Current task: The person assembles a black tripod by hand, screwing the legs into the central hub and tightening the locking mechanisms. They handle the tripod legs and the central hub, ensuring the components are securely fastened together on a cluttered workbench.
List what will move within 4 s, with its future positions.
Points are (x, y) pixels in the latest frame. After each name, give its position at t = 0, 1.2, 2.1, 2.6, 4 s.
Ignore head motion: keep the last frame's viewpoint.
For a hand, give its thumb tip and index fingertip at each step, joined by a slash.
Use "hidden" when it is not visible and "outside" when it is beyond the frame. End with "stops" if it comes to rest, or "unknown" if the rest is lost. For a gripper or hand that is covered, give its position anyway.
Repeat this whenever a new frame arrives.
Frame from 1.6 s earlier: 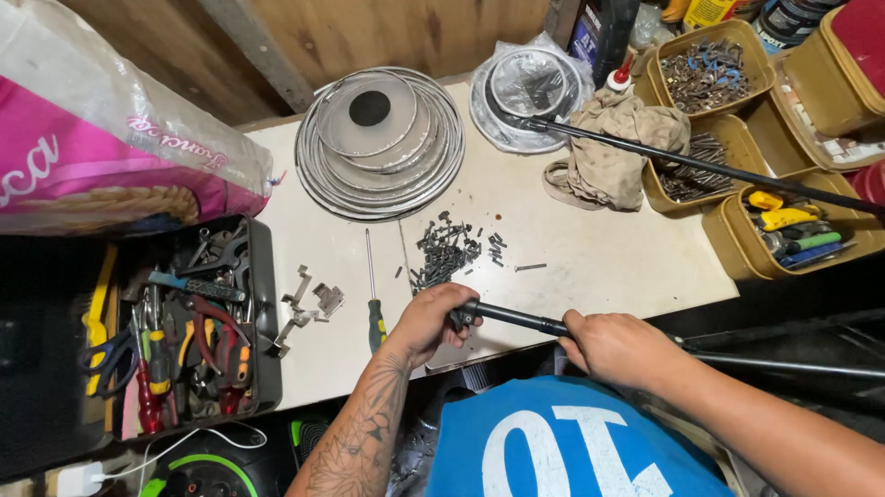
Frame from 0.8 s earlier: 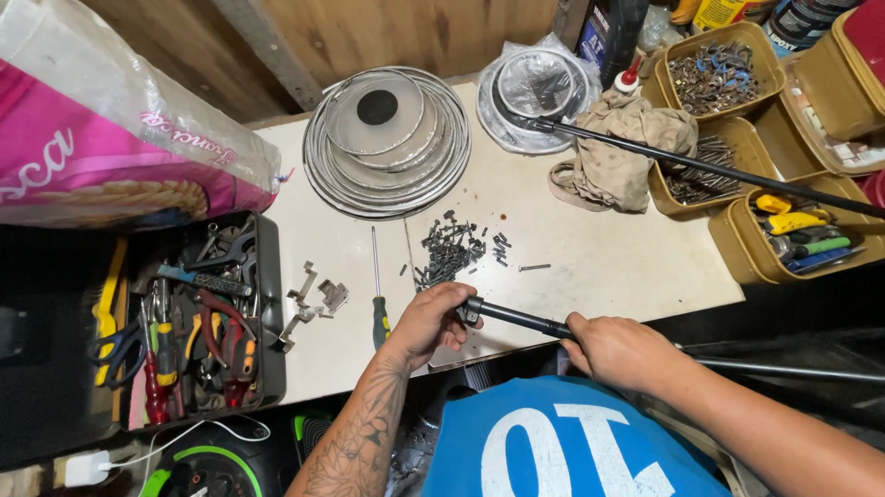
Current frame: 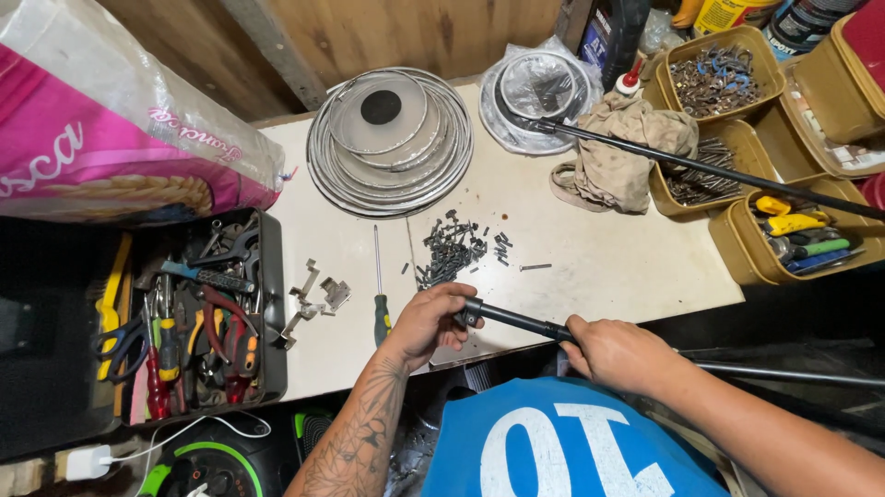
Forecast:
left hand: (463, 301)/(475, 291) (458, 317)/(465, 288) (462, 300)/(458, 290) (471, 305)/(466, 293) (475, 320)/(473, 295)

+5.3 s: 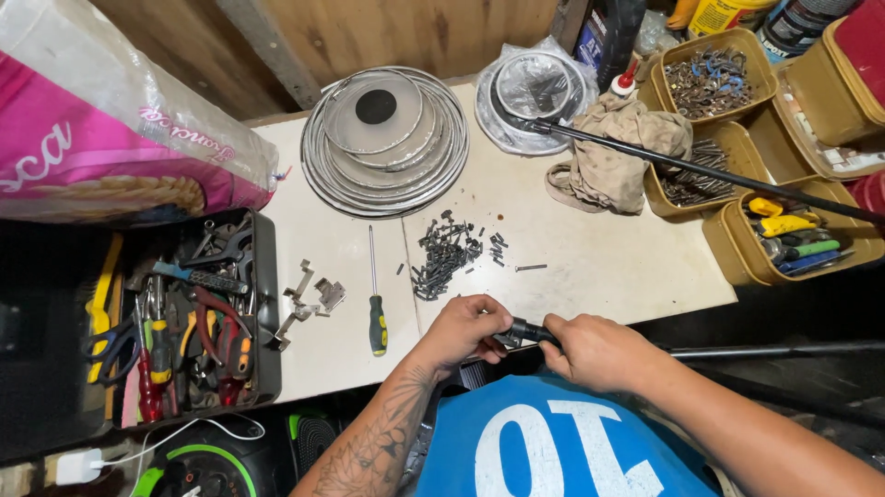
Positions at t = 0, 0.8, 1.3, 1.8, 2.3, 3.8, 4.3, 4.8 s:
black tripod stand: (536, 333) (533, 337) (540, 318) (575, 340) (609, 363) (554, 347) (549, 356) (550, 353)
left hand: (510, 322)/(510, 321) (516, 326)/(512, 330) (497, 287)/(521, 308) (543, 354)/(549, 320) (577, 373)/(586, 349) (537, 348)/(543, 326) (534, 354)/(534, 340) (532, 353)/(536, 331)
right hand: (539, 339)/(562, 345) (539, 347)/(552, 343) (546, 330)/(562, 337) (585, 345)/(598, 363) (626, 373)/(658, 387) (558, 367)/(579, 351) (551, 377)/(575, 363) (554, 373)/(576, 357)

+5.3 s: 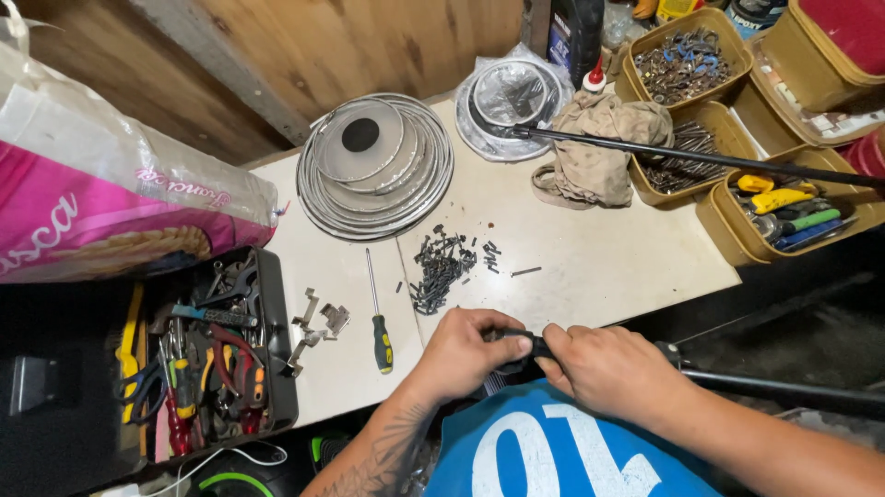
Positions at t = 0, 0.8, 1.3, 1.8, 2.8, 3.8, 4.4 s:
black tripod stand: (535, 347) (579, 329) (585, 331) (595, 343) (585, 336) (569, 336) (556, 345)
left hand: (529, 341)/(525, 335) (414, 286)/(414, 266) (373, 271)/(368, 251) (286, 254)/(265, 236) (310, 270)/(310, 277) (430, 311)/(433, 311) (514, 336)/(515, 330)
right hand: (541, 365)/(563, 349) (595, 352)/(617, 336) (598, 350)/(619, 341) (617, 359)/(646, 365) (630, 363)/(639, 338) (599, 357)/(609, 336) (583, 363)/(579, 339)

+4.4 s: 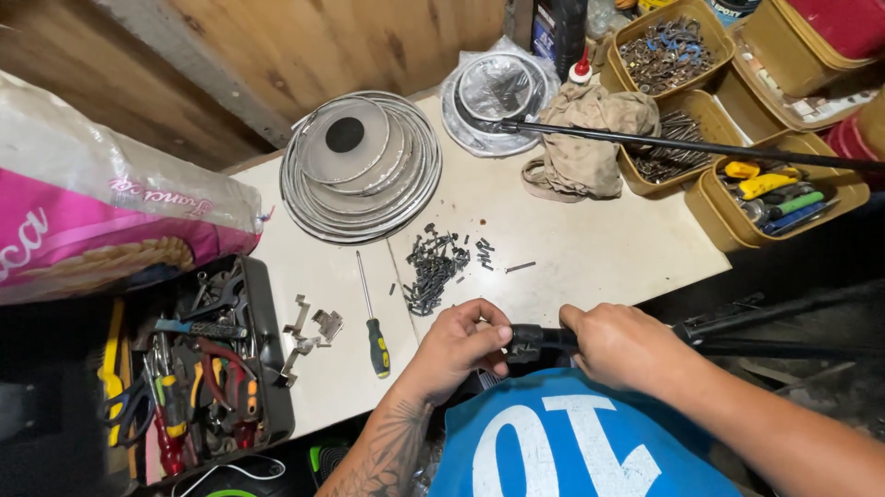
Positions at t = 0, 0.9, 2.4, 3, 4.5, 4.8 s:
black tripod stand: (553, 338) (549, 341) (555, 347) (567, 331) (577, 330) (580, 331)
left hand: (512, 331)/(511, 325) (506, 337)/(501, 331) (515, 349)/(520, 336) (490, 338)/(484, 318) (433, 310)/(435, 278) (433, 318)/(432, 282)
right hand: (581, 355)/(575, 330) (577, 331)/(572, 324) (581, 350)/(578, 340) (592, 347)/(591, 326) (580, 348)/(593, 328) (586, 340)/(591, 325)

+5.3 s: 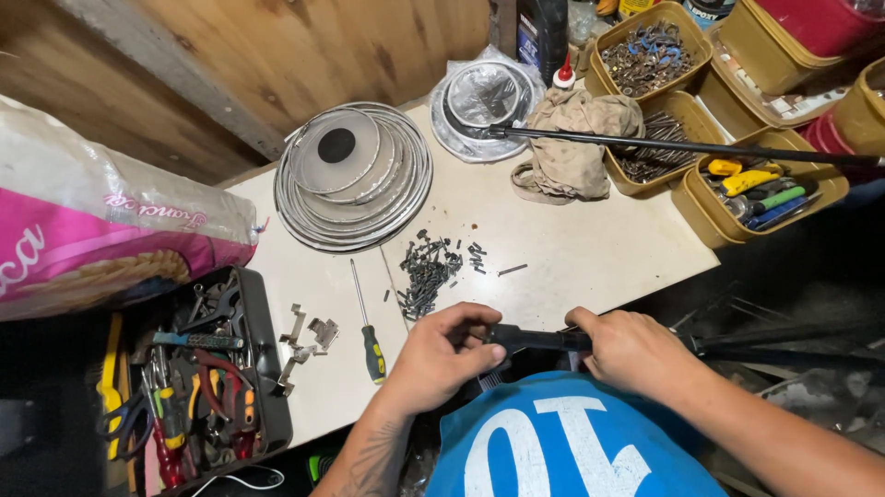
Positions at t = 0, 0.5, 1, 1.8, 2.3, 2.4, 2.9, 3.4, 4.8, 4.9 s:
black tripod stand: (564, 341) (601, 365) (625, 374) (762, 437) (652, 354) (615, 346) (544, 335) (540, 335) (540, 342) (539, 348)
left hand: (501, 354)/(502, 321) (586, 424)/(588, 344) (600, 439)/(608, 352) (712, 477)/(766, 405) (632, 358)/(627, 336) (586, 340)/(586, 334) (509, 325)/(511, 333) (509, 333)/(512, 322) (521, 343)/(518, 356) (527, 341)/(524, 359)
right hand: (594, 355)/(574, 322) (616, 370)/(593, 336) (614, 379)/(615, 340) (710, 413)/(719, 385) (657, 376)/(647, 342) (620, 363)/(619, 341) (564, 326)/(564, 327) (563, 321)/(562, 324) (563, 327)/(561, 330) (558, 329)/(554, 328)

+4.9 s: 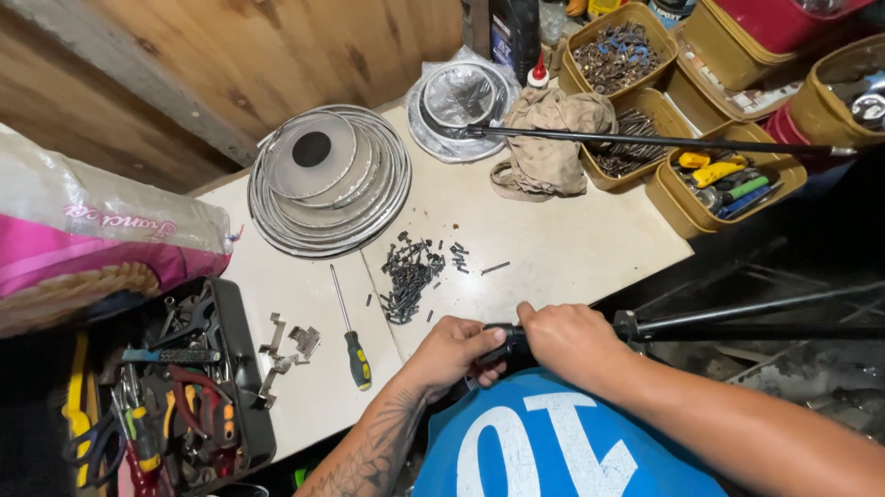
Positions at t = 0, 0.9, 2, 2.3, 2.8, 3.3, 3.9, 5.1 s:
black tripod stand: (517, 340) (539, 326) (609, 353) (593, 344) (559, 332) (558, 328) (560, 326) (637, 322)
left hand: (506, 333)/(503, 352) (452, 299)/(472, 317) (593, 373)/(597, 321) (575, 365)/(585, 317) (549, 336)/(548, 325) (545, 349)/(542, 314) (534, 364)/(527, 321) (537, 320)/(534, 311)
right hand: (535, 320)/(532, 320) (560, 337)/(546, 313) (582, 369)/(565, 334) (585, 360)/(569, 321) (578, 330)/(574, 320) (567, 332)/(563, 310) (578, 327)/(567, 302) (558, 321)/(552, 311)

